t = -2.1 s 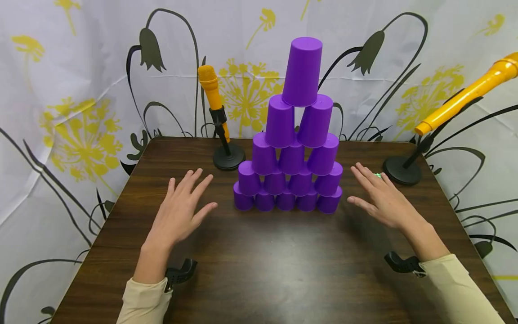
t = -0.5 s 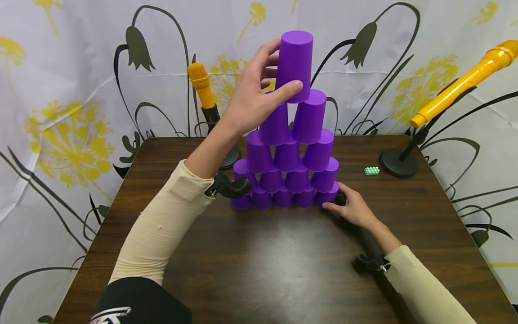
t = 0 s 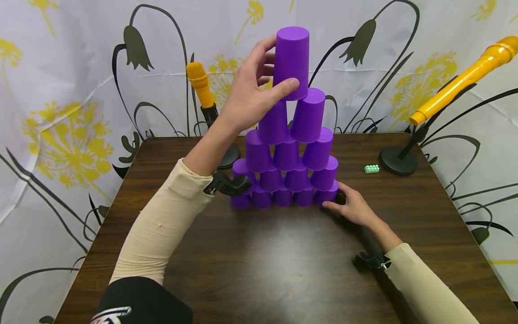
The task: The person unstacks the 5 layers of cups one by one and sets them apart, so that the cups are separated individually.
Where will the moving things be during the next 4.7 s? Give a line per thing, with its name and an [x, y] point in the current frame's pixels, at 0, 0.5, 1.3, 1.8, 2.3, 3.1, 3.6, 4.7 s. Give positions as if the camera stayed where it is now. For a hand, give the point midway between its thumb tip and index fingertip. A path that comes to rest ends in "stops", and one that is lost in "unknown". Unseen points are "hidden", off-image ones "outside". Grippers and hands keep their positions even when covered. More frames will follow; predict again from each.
purple plastic cup: [291, 63] [225, 79] [141, 183] [144, 186] stops
purple plastic cup: [274, 121] [274, 121] [274, 121] [274, 121] [274, 121] [274, 121] [275, 116] [181, 154]
left hand: [280, 62] [215, 82] [131, 180] [132, 185] [125, 184] [223, 116] [266, 106] [170, 146]

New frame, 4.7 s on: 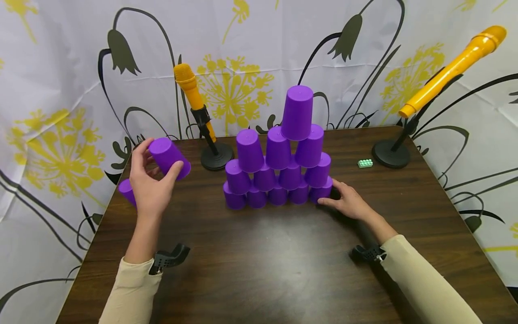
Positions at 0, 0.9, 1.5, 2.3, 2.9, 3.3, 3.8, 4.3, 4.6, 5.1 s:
purple plastic cup: [170, 158] [160, 192] stops
purple plastic cup: [297, 112] [297, 112] [297, 112] [297, 112] [297, 112] [297, 112] [297, 112] [278, 122] [203, 140] [175, 188]
left hand: [160, 150] [152, 185] [149, 185] [146, 154] [242, 116] [283, 105] [293, 107] [268, 121] [190, 137] [164, 183]

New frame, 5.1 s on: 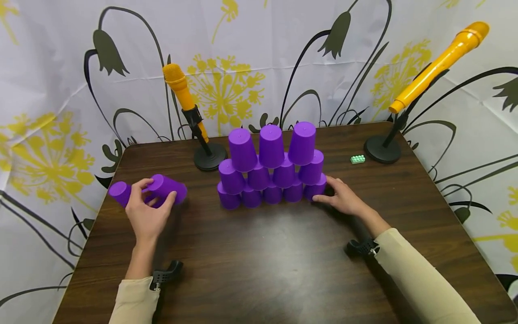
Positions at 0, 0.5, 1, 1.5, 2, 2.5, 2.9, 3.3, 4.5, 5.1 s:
purple plastic cup: [243, 149] [243, 149] [243, 149] [243, 149] [243, 149] [245, 150] [244, 150] [221, 152] [196, 193] [194, 192]
left hand: [156, 185] [163, 189] [162, 191] [157, 178] [197, 153] [229, 145] [232, 146] [202, 149] [186, 190] [183, 190]

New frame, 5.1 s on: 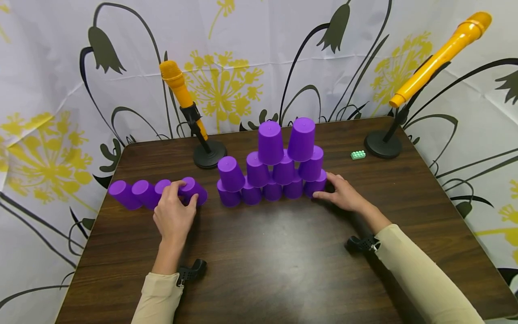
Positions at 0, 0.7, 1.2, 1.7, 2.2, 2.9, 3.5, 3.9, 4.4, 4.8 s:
purple plastic cup: [270, 142] [270, 142] [270, 142] [273, 142] [270, 145] [135, 174] [116, 212] stops
left hand: [183, 188] [176, 178] [235, 158] [265, 143] [262, 144] [123, 174] [98, 207] [101, 209] [87, 192] [190, 164]

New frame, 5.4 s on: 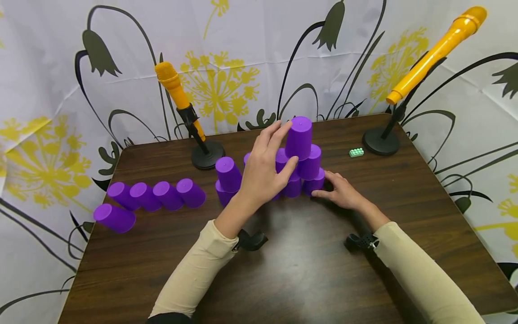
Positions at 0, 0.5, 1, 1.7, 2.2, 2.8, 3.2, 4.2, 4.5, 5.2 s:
purple plastic cup: [299, 138] [299, 137] [263, 151] [132, 222] [138, 220] [136, 219] stops
purple plastic cup: [228, 174] [228, 174] [228, 174] [228, 174] [228, 174] [228, 174] [228, 174] [231, 171] [230, 172] [157, 214]
left hand: [283, 141] [292, 136] [252, 150] [121, 218] [127, 216] [121, 217] [130, 201] [220, 170] [217, 171] [144, 211]

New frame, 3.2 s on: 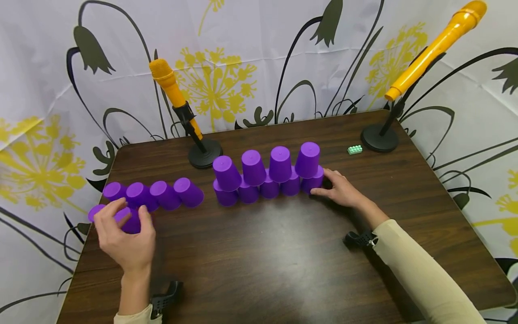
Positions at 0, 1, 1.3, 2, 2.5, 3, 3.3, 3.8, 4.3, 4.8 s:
purple plastic cup: [227, 173] [228, 172] [226, 172] [154, 216] stops
left hand: [126, 202] [217, 169] [215, 170] [140, 211] [143, 215] [144, 216] [144, 216] [136, 206] [216, 183] [244, 167]

